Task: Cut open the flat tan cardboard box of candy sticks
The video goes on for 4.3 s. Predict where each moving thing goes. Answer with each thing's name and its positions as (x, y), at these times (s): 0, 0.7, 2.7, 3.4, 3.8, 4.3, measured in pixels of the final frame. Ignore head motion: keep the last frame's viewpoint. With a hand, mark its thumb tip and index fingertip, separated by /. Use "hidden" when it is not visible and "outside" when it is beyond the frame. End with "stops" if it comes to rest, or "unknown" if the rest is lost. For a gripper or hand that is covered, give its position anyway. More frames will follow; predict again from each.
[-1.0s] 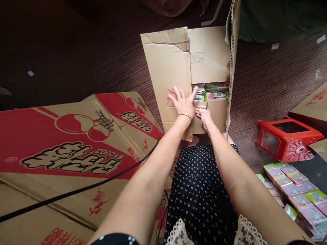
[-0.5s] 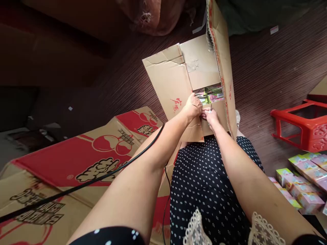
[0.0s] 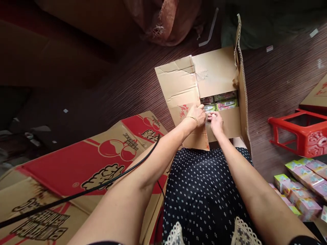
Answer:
tan cardboard box of candy sticks: (212, 101) (207, 101) (203, 114) (209, 115) (212, 124) (224, 115)
small light-green utility knife: (212, 114) (213, 78) hidden outside hidden hidden
left hand: (207, 117)/(203, 121) (197, 122)/(190, 124) (215, 159)/(212, 154) (219, 157)/(217, 153) (222, 159)/(205, 155) (219, 159)/(205, 165)
right hand: (214, 112)/(212, 112) (205, 87)/(205, 87) unknown

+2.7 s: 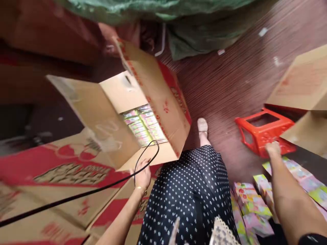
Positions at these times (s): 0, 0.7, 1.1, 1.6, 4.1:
tan cardboard box of candy sticks: (141, 122) (135, 127) (131, 134) (145, 126) (138, 145)
left hand: (146, 163)/(151, 158) (151, 161)/(156, 157) (150, 163)/(137, 160) (156, 163)/(147, 168) (163, 196)/(168, 182)

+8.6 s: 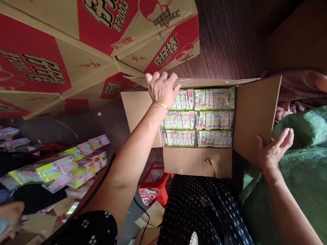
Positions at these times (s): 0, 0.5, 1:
tan cardboard box of candy sticks: (199, 121) (192, 126) (178, 118)
left hand: (184, 84)/(178, 83) (163, 103)/(165, 107) (131, 85)/(117, 70)
right hand: (254, 137)/(274, 128) (243, 139)/(245, 137) (242, 103)/(261, 93)

